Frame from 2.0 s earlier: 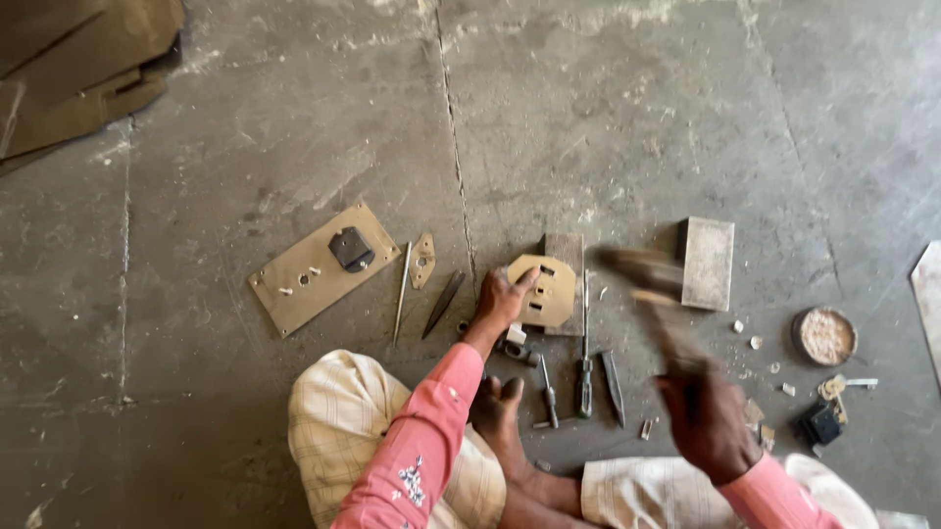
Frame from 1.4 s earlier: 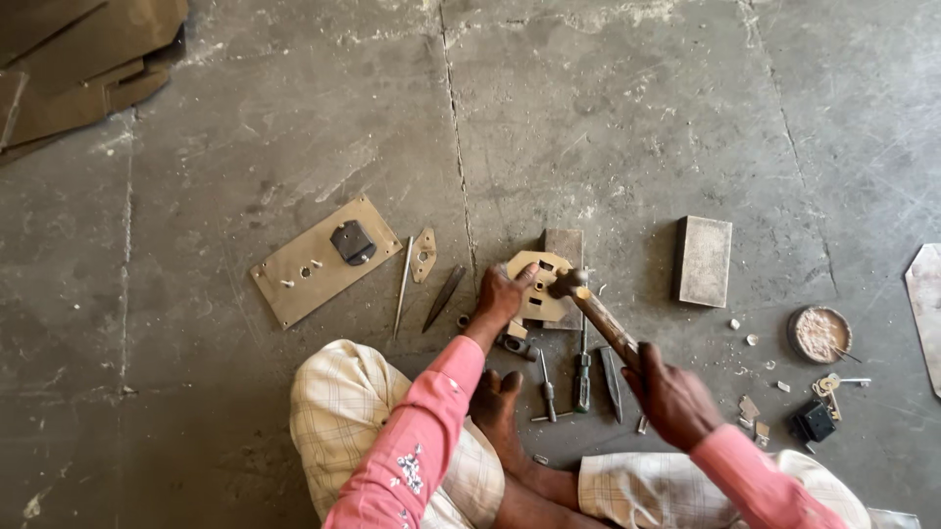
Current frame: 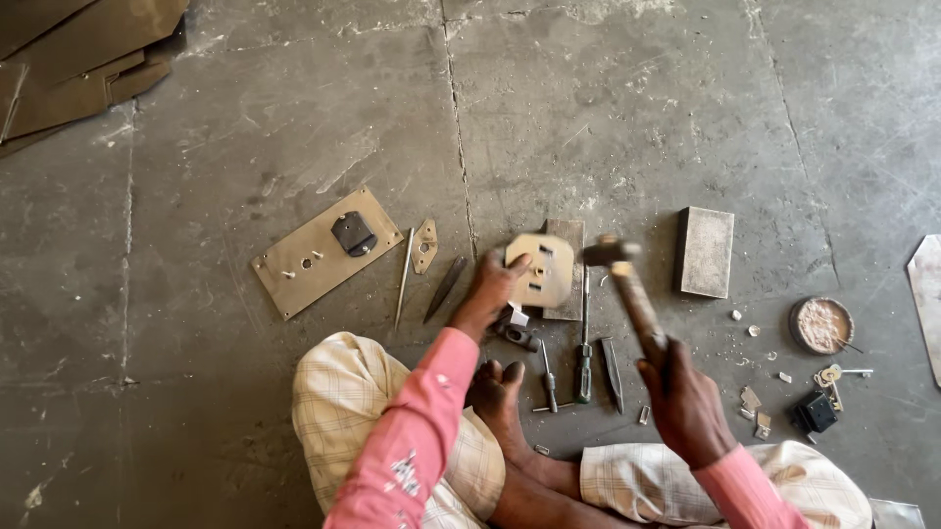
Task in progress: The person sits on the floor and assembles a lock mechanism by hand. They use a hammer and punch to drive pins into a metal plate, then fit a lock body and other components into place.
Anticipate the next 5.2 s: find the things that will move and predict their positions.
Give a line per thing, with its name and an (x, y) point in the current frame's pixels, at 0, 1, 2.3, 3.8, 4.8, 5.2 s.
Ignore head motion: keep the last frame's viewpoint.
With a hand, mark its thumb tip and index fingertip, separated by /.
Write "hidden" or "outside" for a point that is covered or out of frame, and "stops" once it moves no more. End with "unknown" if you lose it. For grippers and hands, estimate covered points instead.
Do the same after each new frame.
ball-peen hammer with wooden handle: (638, 309) (597, 311) (611, 336) (597, 328) (660, 368) (648, 381)
octagonal slotted lock plate: (538, 272) (541, 272) (522, 271) (536, 292) (505, 258) (496, 288)
left hand: (528, 261)/(527, 263) (511, 289)/(537, 284) (502, 265)/(510, 263) (532, 276)/(528, 269) (467, 245)/(498, 232) (449, 271)/(501, 248)
right hand: (645, 368)/(664, 353) (621, 371)/(631, 319) (624, 388)/(638, 342) (623, 375)/(624, 324) (658, 387)/(659, 373) (634, 401)/(646, 394)

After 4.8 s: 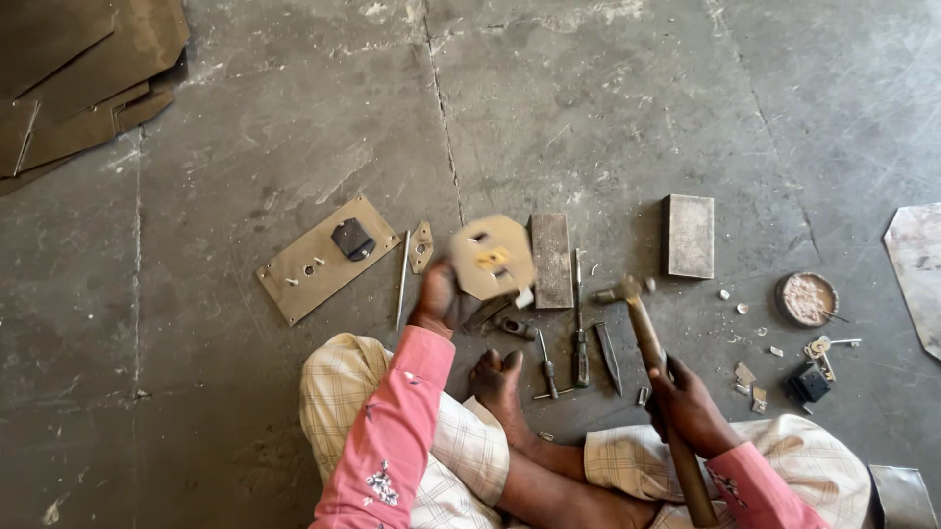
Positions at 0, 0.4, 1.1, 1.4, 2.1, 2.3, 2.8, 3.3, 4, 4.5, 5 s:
ball-peen hammer with wooden handle: (651, 353) (642, 368) (725, 338) (769, 339) (769, 354) (771, 349) (742, 348) (738, 319) (803, 331) (732, 309) (646, 364)
octagonal slotted lock plate: (491, 257) (482, 284) (492, 275) (506, 291) (693, 402) (712, 408) (667, 380) (704, 392) (491, 264) (528, 261) (520, 265)
left hand: (454, 248)/(483, 234) (436, 270)/(484, 245) (494, 256)/(483, 237) (482, 257)/(496, 259) (813, 366)/(815, 319) (813, 352)/(827, 316) (781, 351)/(782, 317) (757, 324)/(767, 276) (463, 206)/(493, 247) (534, 245)/(508, 250) (534, 255)/(505, 252)
right hand: (650, 371)/(651, 359) (630, 388)/(643, 382) (673, 340)/(694, 330) (705, 339)/(726, 340) (697, 362)/(703, 319) (684, 343)/(690, 327) (677, 368)/(674, 342) (667, 317)/(680, 307) (714, 362)/(738, 353) (686, 361)/(697, 349) (630, 407)/(632, 398)

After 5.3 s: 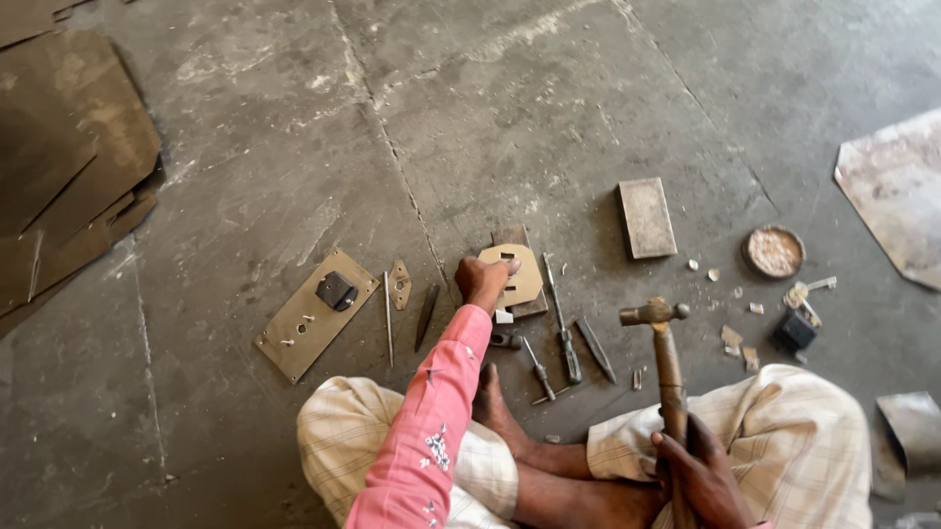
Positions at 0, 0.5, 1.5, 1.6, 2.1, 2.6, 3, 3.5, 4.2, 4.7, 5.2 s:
ball-peen hammer with wooden handle: (670, 382) (641, 343) (596, 278) (599, 282) (599, 310) (588, 314) (578, 299) (594, 284) (578, 295) (575, 309) (570, 324)
right hand: (656, 432)/(659, 420) (633, 410)/(663, 355) (592, 333)/(619, 284) (593, 337)/(623, 292) (588, 374)/(611, 327) (580, 364)/(602, 316) (578, 358)/(600, 312) (582, 337)/(605, 293) (573, 336)/(593, 290) (572, 356)/(591, 309) (568, 369)/(587, 323)

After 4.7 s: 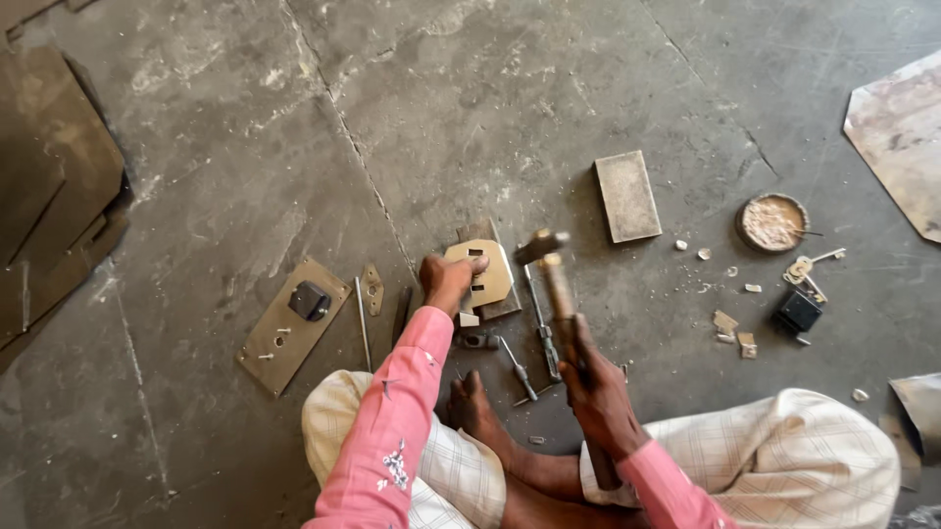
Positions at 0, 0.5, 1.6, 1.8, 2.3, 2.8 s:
ball-peen hammer with wooden handle: (563, 309) (559, 325) (559, 294) (566, 315) (610, 352) (624, 382)
octagonal slotted lock plate: (478, 272) (479, 275) (481, 258) (480, 266) (496, 281) (523, 342)
left hand: (485, 249)/(468, 256) (487, 254)/(467, 261) (487, 256)/(467, 261) (487, 259)/(468, 264) (477, 296)/(486, 291) (525, 339)/(515, 317)
right hand: (561, 360)/(580, 309) (558, 374)/(576, 324) (556, 348)/(579, 298) (559, 373)/(579, 322) (595, 371)/(611, 343) (568, 343)/(569, 332)

